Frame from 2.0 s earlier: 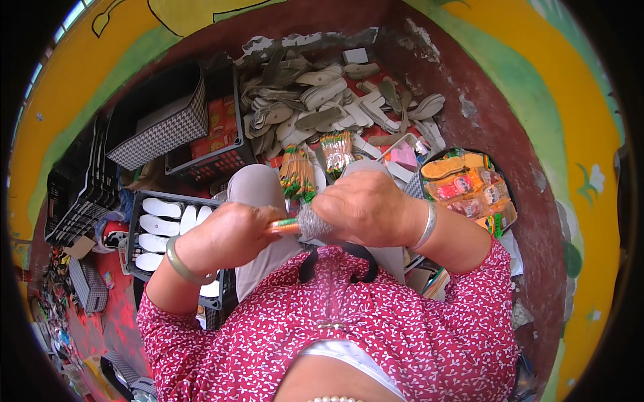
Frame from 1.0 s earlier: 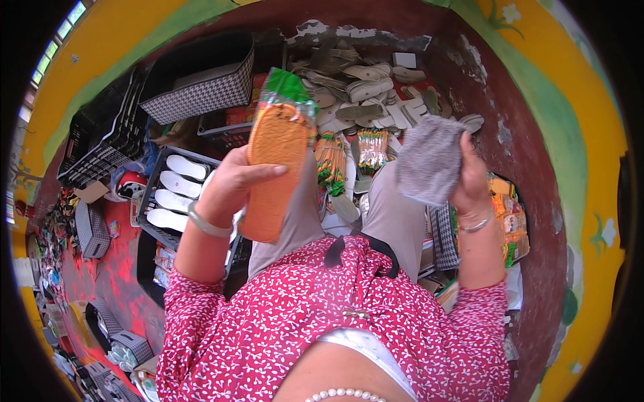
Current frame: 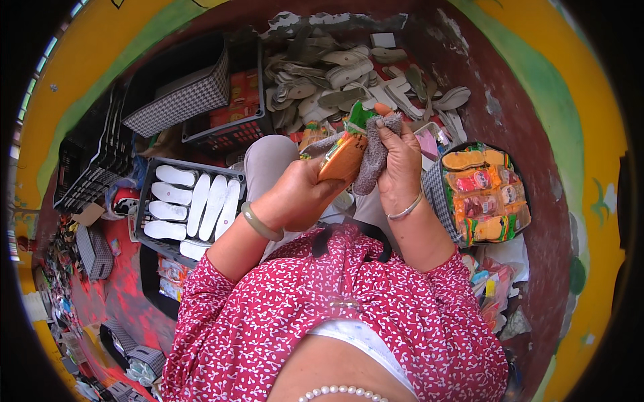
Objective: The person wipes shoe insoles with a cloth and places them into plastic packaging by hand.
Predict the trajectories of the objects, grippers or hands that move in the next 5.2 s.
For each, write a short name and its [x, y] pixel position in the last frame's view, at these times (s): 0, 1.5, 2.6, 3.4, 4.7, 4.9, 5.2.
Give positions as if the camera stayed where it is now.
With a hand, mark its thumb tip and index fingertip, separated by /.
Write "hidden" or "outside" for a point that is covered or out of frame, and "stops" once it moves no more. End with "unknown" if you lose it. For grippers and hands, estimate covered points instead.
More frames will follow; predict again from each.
grey wiping cloth: [375, 151] [351, 135] [377, 126] [468, 112] [279, 192] [278, 141] [289, 106]
orange insole pack with green top: [344, 156] hidden [316, 183] [245, 164] [273, 149] [287, 176] [288, 184]
left hand: [342, 187]/[342, 179] [345, 169]/[349, 158] [331, 188]/[334, 172] [239, 166]/[248, 144] [249, 116]/[289, 102] [263, 131]/[290, 120] [274, 128]/[296, 110]
right hand: [378, 124]/[379, 106] [339, 142]/[341, 111] [364, 125]/[371, 110] [479, 88]/[466, 87] [283, 221]/[257, 220] [301, 142]/[279, 131] [312, 119]/[295, 99]

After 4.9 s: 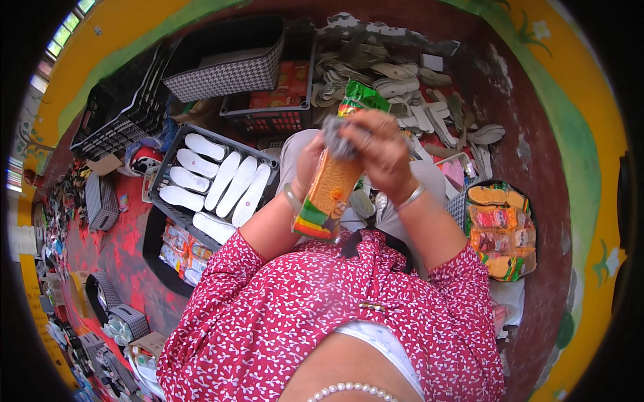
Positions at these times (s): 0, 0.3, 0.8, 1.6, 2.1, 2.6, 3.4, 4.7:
grey wiping cloth: [339, 138] [356, 107] [407, 99] [409, 136] [315, 110] [316, 188] [332, 195] [393, 89]
orange insole pack with green top: [335, 173] [336, 181] [329, 187] [311, 194] [321, 153] [327, 134] [320, 131] [365, 173]
left hand: [322, 124]/[351, 121] [336, 124]/[360, 112] [338, 158]/[363, 140] [296, 160]/[329, 160] [296, 120]/[323, 109] [301, 109]/[337, 108] [288, 107]/[321, 95] [357, 166]/[371, 126]
right hand: [360, 144]/[344, 129] [374, 125]/[364, 103] [413, 111]/[412, 84] [422, 122]/[415, 110] [335, 119]/[323, 104] [341, 193]/[322, 188] [347, 196]/[334, 193] [406, 106]/[408, 95]

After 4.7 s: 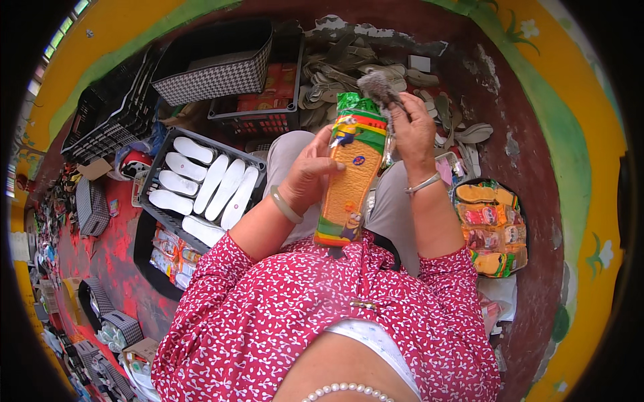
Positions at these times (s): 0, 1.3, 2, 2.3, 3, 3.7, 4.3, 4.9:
grey wiping cloth: [378, 89] [387, 162] [430, 126] [385, 165] [451, 154] [335, 157] [343, 156] [328, 218]
orange insole pack with green top: [351, 173] [356, 179] [336, 182] [331, 192] [301, 191] [338, 187] [339, 188] [325, 157]
left hand: [343, 166]/[356, 127] [365, 166]/[371, 131] [353, 166]/[365, 137] [353, 182]/[372, 161] [311, 182]/[326, 166] [316, 133]/[348, 140] [323, 141]/[349, 147] [296, 127]/[337, 126]
right hand: [392, 105]/[394, 95] [396, 128]/[398, 128] [473, 111]/[432, 95] [378, 159]/[370, 139] [459, 134]/[463, 132] [336, 178]/[339, 147] [360, 164]/[354, 151] [348, 226]/[336, 217]

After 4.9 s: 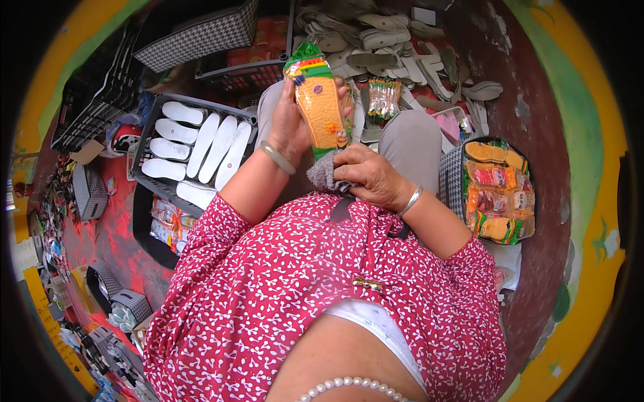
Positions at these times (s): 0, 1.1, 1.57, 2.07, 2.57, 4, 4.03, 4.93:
grey wiping cloth: [327, 174] hidden [341, 124] [337, 136] [347, 130] [345, 150] [347, 149] [343, 156]
orange insole pack with green top: [321, 107] [368, 118] [430, 81] [368, 93] [421, 88] [550, 202] [547, 202] [488, 216]
left hand: [286, 75]/[333, 72] [344, 86]/[362, 91] [347, 80]/[359, 86] [333, 78]/[354, 81] [350, 74]/[360, 74] [370, 112]/[377, 124] [370, 113]/[377, 125] [364, 124]/[368, 135]
right hand: [349, 183]/[336, 173] [382, 104]/[363, 94] [406, 90]/[406, 77] [440, 106]/[427, 92] [451, 132]/[446, 121] [538, 217]/[547, 203] [539, 218]/[546, 205] [486, 201]/[506, 202]

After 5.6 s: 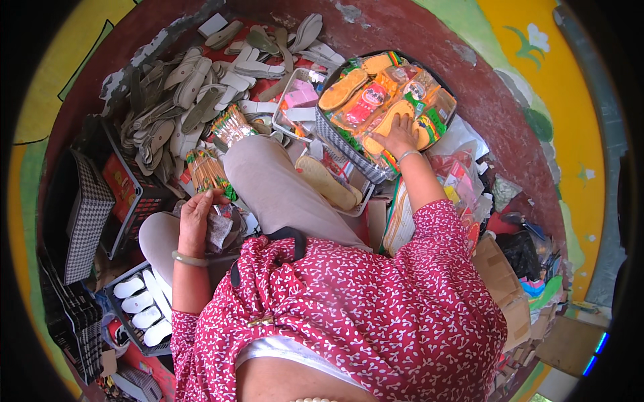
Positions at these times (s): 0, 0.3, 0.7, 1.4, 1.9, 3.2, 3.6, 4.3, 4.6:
grey wiping cloth: [222, 227] [222, 228] [222, 227] [172, 194] [233, 91] [229, 115] [212, 108] [200, 109] [192, 113]
orange insole pack with green top: [390, 126] [389, 128] [387, 128] [337, 149] stops
bundle of orange insole packs: hidden hidden hidden [203, 181] [203, 181] [205, 186] [208, 201] [202, 191] [208, 197]
left hand: [209, 192]/[221, 192] [209, 194]/[221, 194] [208, 193]/[220, 193] [143, 174]/[158, 162] [123, 134]/[134, 121] [218, 192]/[214, 197] [229, 203]/[220, 207] [226, 201]/[221, 177] [225, 208]/[216, 189]
right hand: [372, 135]/[400, 114] [371, 138]/[399, 117] [370, 137]/[396, 116] [291, 108]/[281, 77] [240, 80]/[227, 71] [244, 72]/[225, 78] [225, 74]/[212, 80] [205, 78]/[196, 83] [196, 82]/[188, 87]

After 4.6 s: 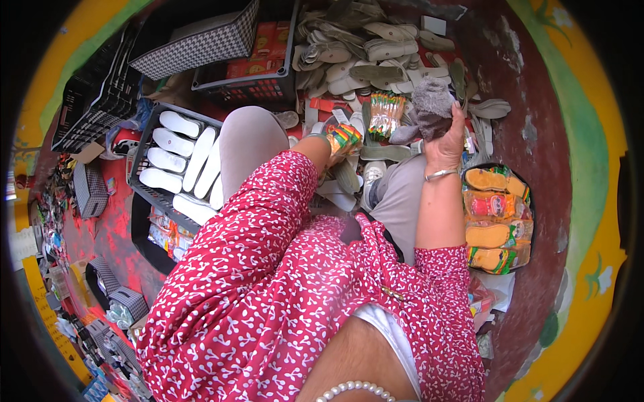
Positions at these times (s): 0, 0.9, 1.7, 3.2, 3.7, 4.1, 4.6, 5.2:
grey wiping cloth: [431, 109] [407, 112] [408, 108] [423, 129] [391, 169] [414, 148] [344, 134] [376, 105]
bundle of orange insole packs: [341, 141] [339, 150] [333, 151] [353, 153] hidden hidden hidden hidden
orange insole pack in clear plastic: hidden hidden hidden [353, 75] [380, 126] [352, 133] [360, 132] [371, 169]
left hand: [337, 158]/[342, 138] [353, 166]/[355, 148] [331, 163]/[326, 150] [328, 92]/[341, 80] [348, 141]/[366, 116] [349, 122]/[366, 88] [332, 95]/[375, 96] [379, 151]/[394, 124]
right hand: [458, 104]/[443, 92] [432, 104]/[417, 96] [436, 99]/[421, 90] [439, 116]/[436, 100] [391, 133]/[385, 132] [433, 120]/[418, 115] [341, 157]/[343, 120] [382, 109]/[398, 83]

